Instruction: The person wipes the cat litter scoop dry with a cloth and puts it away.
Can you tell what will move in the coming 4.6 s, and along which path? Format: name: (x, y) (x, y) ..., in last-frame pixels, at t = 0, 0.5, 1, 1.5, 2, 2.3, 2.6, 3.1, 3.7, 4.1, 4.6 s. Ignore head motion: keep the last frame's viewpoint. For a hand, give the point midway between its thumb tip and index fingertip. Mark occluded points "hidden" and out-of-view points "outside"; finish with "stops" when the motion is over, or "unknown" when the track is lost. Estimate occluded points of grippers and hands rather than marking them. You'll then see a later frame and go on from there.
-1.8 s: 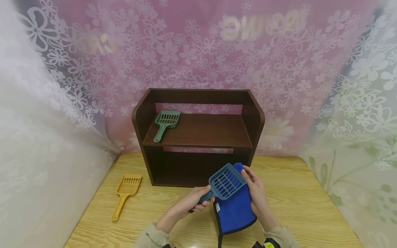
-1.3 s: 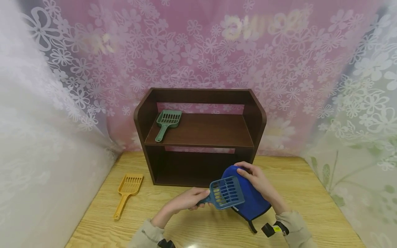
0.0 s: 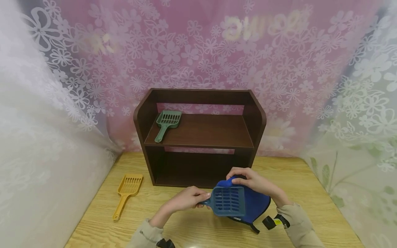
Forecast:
blue litter scoop: (225, 201) (219, 192) (215, 178) (216, 173) (217, 176) (216, 179) (215, 183) (208, 184) (202, 178) (196, 170) (190, 143)
blue cloth: (249, 201) (245, 201) (227, 203) (214, 209) (222, 206) (228, 202) (235, 197) (243, 196) (247, 198) (247, 200) (246, 201)
left hand: (214, 201) (210, 195) (210, 187) (214, 184) (214, 187) (213, 190) (211, 192) (203, 193) (197, 188) (191, 179) (185, 154)
right hand: (233, 180) (239, 172) (240, 171) (234, 181) (240, 176) (243, 171) (244, 167) (244, 169) (243, 173) stops

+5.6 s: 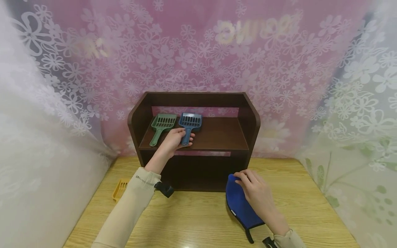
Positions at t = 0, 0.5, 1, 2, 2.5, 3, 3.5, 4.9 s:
yellow litter scoop: (120, 190) (120, 190) (120, 190) (120, 190) (120, 190) (120, 190) (120, 197) (134, 206)
left hand: (190, 129) (194, 130) (186, 130) (155, 158) (130, 174) (114, 197) (124, 201) (137, 209)

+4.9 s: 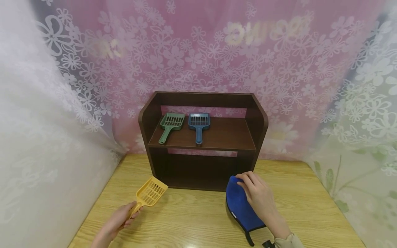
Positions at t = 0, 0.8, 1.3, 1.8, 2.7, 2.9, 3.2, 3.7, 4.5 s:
yellow litter scoop: (149, 194) (181, 189) (205, 191) (215, 187) (215, 186) (217, 186) (223, 185) (219, 184) (218, 182)
blue cloth: (241, 205) (245, 206) (240, 194) (237, 180) (239, 175) (241, 176) (247, 173) (242, 173) (239, 170)
left hand: (145, 204) (178, 197) (199, 199) (214, 194) (221, 191) (223, 192) (225, 192) (222, 192) (221, 189)
right hand: (241, 179) (245, 179) (244, 170) (229, 173) (219, 182) (222, 180) (232, 172) (223, 177) (221, 178)

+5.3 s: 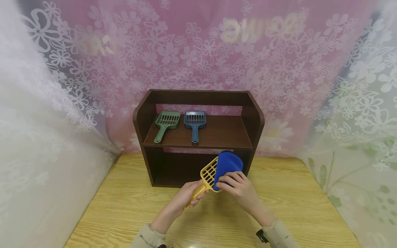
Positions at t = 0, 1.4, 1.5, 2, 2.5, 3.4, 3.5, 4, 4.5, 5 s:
yellow litter scoop: (210, 177) (219, 180) (219, 180) (223, 186) (218, 183) (223, 196) (222, 197) (224, 199) (228, 202) (220, 193)
blue cloth: (228, 169) (235, 206) (235, 205) (234, 203) (235, 204) (249, 200) (250, 200) (248, 200) (251, 201) (247, 198)
left hand: (210, 185) (214, 191) (214, 191) (215, 197) (211, 193) (213, 202) (212, 202) (216, 201) (217, 202) (210, 196)
right hand: (222, 185) (244, 171) (243, 171) (239, 166) (241, 170) (237, 170) (235, 171) (224, 179) (223, 182) (236, 171)

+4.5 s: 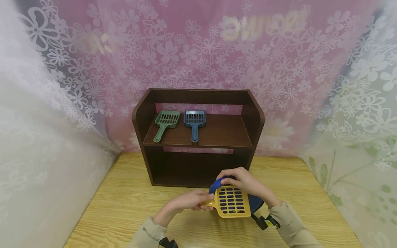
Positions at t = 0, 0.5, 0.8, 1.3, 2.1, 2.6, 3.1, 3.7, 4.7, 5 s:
yellow litter scoop: (228, 202) (220, 192) (218, 182) (217, 177) (212, 171) (215, 175) (224, 186) (219, 185) (221, 161) (222, 150)
blue cloth: (251, 200) (247, 198) (236, 199) (228, 200) (219, 214) (226, 211) (236, 201) (250, 192) (270, 202) (265, 209)
left hand: (217, 201) (210, 196) (210, 191) (213, 188) (213, 183) (214, 187) (219, 197) (215, 196) (215, 172) (216, 159)
right hand: (223, 181) (236, 170) (239, 168) (243, 170) (227, 184) (235, 179) (246, 168) (262, 166) (266, 173) (262, 180)

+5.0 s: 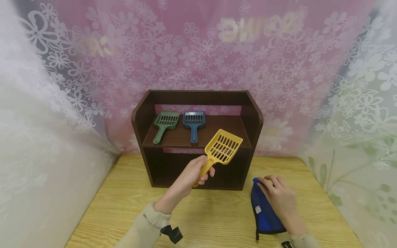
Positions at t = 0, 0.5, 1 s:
yellow litter scoop: (221, 150) (221, 131) hidden
left hand: (215, 160) (220, 138) unknown
right hand: (261, 181) (253, 190) unknown

